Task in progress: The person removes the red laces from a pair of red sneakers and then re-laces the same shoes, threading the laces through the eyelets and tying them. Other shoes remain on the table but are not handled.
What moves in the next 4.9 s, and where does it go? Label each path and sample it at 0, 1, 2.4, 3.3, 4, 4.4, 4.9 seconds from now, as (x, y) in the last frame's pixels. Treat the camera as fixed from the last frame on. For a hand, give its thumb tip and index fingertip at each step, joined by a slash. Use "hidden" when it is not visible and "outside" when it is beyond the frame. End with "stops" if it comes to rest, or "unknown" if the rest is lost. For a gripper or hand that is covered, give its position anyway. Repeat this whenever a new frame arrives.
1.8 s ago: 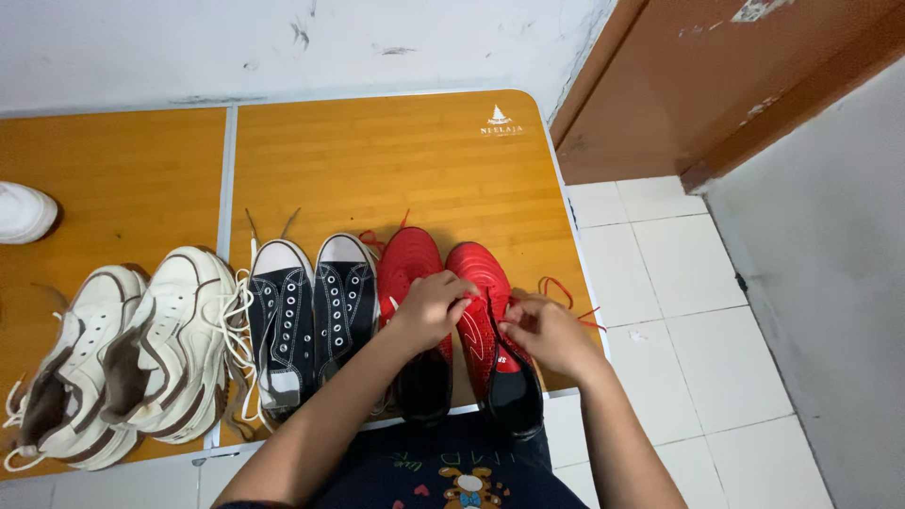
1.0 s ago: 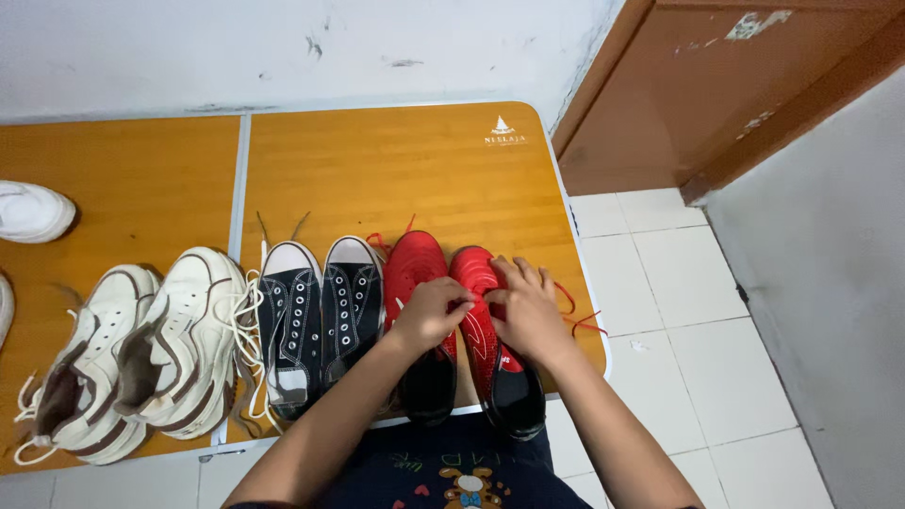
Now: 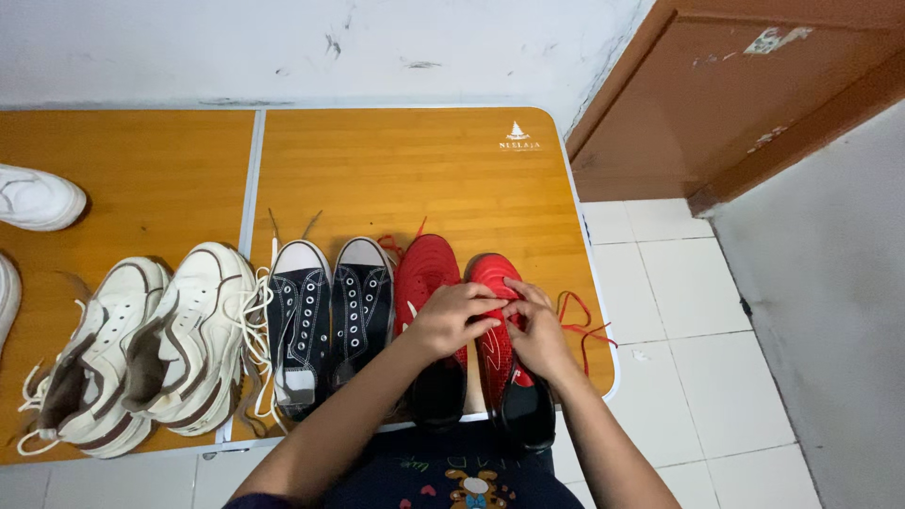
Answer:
red shoelace: (574, 317) (576, 318) (545, 307) (499, 300) (498, 299) (498, 301) (510, 303)
left hand: (494, 326)/(496, 305) (492, 315)/(500, 302) (483, 312)/(472, 285) (477, 295)/(477, 300) (482, 299)/(475, 297) (443, 284)/(441, 289) (484, 306)/(480, 301)
right hand: (509, 326)/(505, 317) (504, 320)/(504, 310) (526, 347)/(540, 315) (533, 345)/(543, 341) (534, 339)/(540, 340) (539, 338)/(545, 339) (533, 360)/(532, 350)

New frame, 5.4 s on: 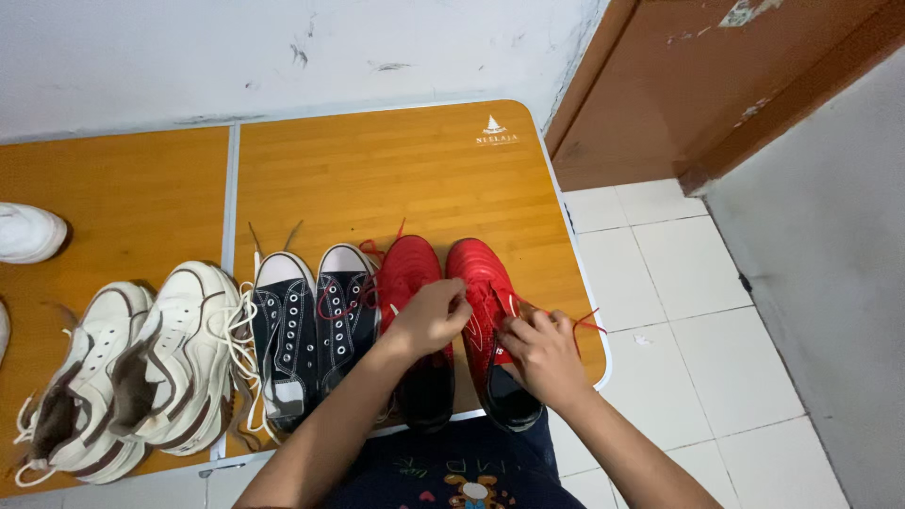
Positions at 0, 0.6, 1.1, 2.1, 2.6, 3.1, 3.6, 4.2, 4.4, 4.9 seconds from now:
red shoelace: (484, 294) (505, 299) (505, 299) (505, 299) (505, 299) (505, 299) (505, 299) (505, 299) (505, 299) (508, 306)
left hand: (467, 304)/(457, 303) (466, 305)/(469, 306) (504, 366)/(479, 291) (494, 371)/(474, 291) (490, 365)/(489, 346) (485, 360)/(482, 354) (499, 371)/(479, 360) (491, 347)/(482, 347) (488, 342)/(482, 343) (486, 322)/(476, 315)
right hand: (507, 363)/(502, 341) (504, 355)/(493, 323) (515, 355)/(525, 355) (504, 356)/(509, 329) (508, 354)/(502, 336) (514, 354)/(507, 348) (507, 369)/(503, 358) (509, 381)/(506, 365) stops

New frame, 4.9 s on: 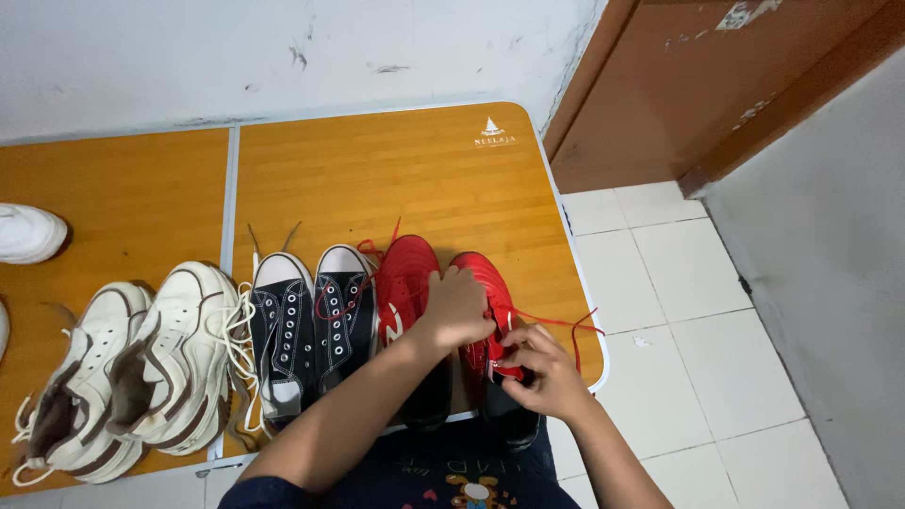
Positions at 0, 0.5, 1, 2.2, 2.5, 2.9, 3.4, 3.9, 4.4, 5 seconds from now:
left hand: (485, 326)/(475, 318) (484, 315)/(482, 319) (486, 310)/(485, 315) (482, 322)/(475, 309) (481, 307)/(463, 298) (462, 316)/(453, 318) (479, 336)/(470, 334) (476, 334)/(459, 334) (463, 328)/(468, 320) (434, 307)/(447, 310)
right hand: (509, 380)/(507, 367) (502, 357)/(506, 349) (513, 348)/(509, 341) (520, 308)/(524, 312) (523, 307)/(523, 315) (524, 305)/(525, 314) (524, 300)/(518, 307) (528, 302)/(523, 309) (535, 301)/(535, 294) (563, 297)/(571, 296)

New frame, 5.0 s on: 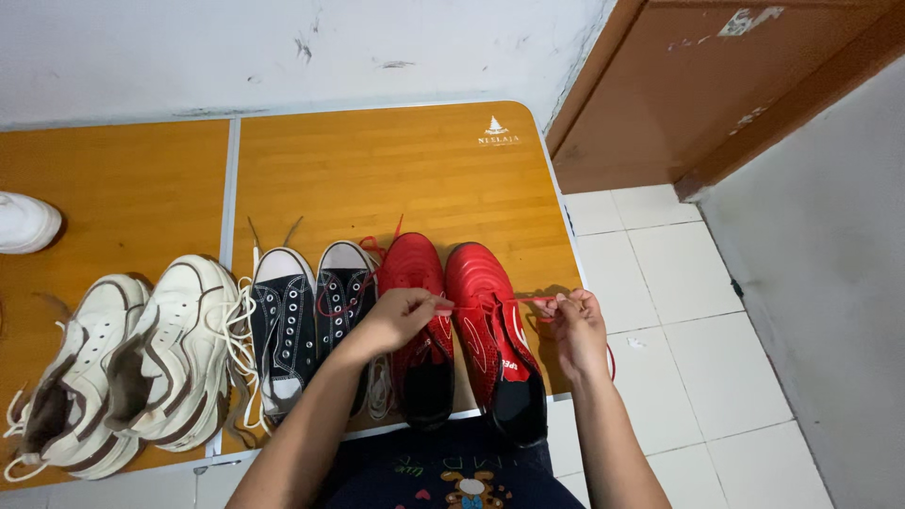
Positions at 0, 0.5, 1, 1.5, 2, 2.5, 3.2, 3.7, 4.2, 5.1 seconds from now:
red shoelace: (498, 303) (503, 299) (540, 322) (540, 322) (497, 309) (541, 331) (496, 301) (501, 299) (561, 296) (589, 333)
left hand: (434, 303)/(447, 307) (450, 309)/(439, 319) (469, 319)/(462, 314) (483, 362)/(470, 324) (479, 342)/(462, 305) (476, 343)/(471, 305) (471, 344)/(472, 282) (466, 343)/(472, 281) (466, 345)/(467, 285) (473, 342)/(471, 290)
right hand: (563, 296)/(571, 295) (555, 294)/(560, 295) (505, 375)/(495, 327) (499, 378)/(502, 372) (493, 317)/(497, 302) (478, 309)/(484, 301) (500, 335)/(503, 328) (527, 311)/(512, 311) (640, 280)/(605, 264) (733, 310)/(708, 302)

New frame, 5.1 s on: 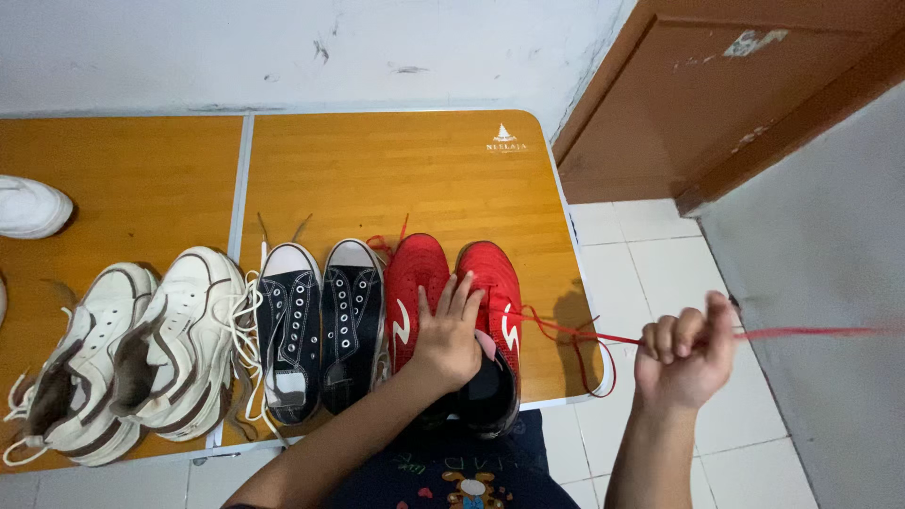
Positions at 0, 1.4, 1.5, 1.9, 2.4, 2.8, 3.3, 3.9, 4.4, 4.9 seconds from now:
red shoelace: (594, 336) (549, 338) (548, 334) (591, 338) (586, 338) stops
left hand: (476, 344)/(476, 292) (484, 337)/(482, 331) (490, 342)/(483, 334) (490, 348)/(490, 315) (485, 351)/(484, 333) (482, 340)/(483, 327) (475, 334)/(478, 319) (464, 333)/(468, 313) (462, 327)/(465, 310) (471, 331)/(489, 295)
right hand: (735, 318)/(711, 309) (569, 333)/(560, 333) (577, 331)/(563, 333) (712, 337)/(688, 355) (508, 371)/(525, 335) (505, 354)/(512, 325) (486, 354)/(495, 349) (493, 311)/(493, 297) (485, 305)/(489, 297) (499, 301)/(499, 289)

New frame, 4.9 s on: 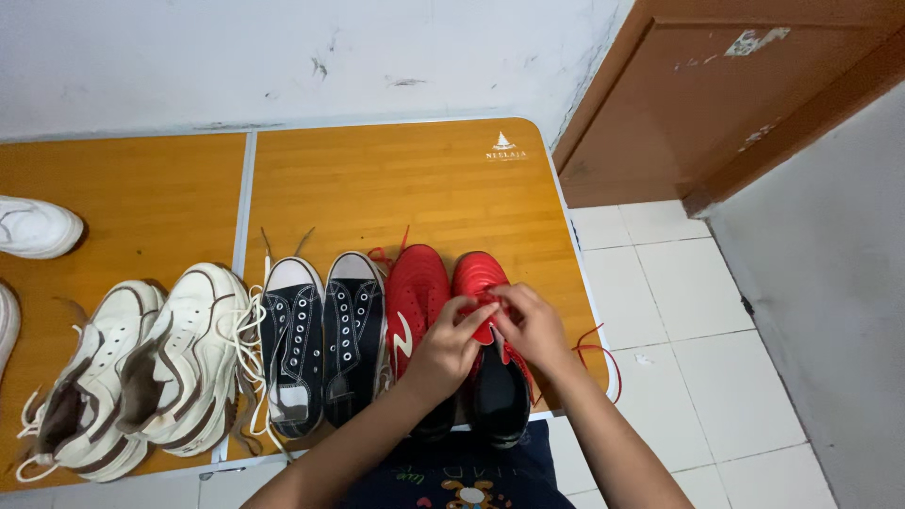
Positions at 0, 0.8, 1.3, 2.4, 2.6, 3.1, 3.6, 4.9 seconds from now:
red shoelace: (583, 346) (518, 294) (507, 297) (542, 300) (535, 311) (505, 302) (550, 301) (559, 305)
left hand: (472, 341)/(489, 305) (477, 340)/(487, 315) (475, 338)/(484, 315) (475, 339)/(482, 318) (476, 340)/(484, 320) (476, 339)/(484, 317) (473, 340)/(479, 321) (492, 315)/(487, 309)
right hand: (501, 310)/(500, 298) (526, 280)/(522, 289) (510, 300)/(507, 293) (553, 270)/(560, 256) (509, 312)/(504, 297) (500, 315)/(497, 307) (602, 258)/(602, 258) (521, 348)/(533, 327)

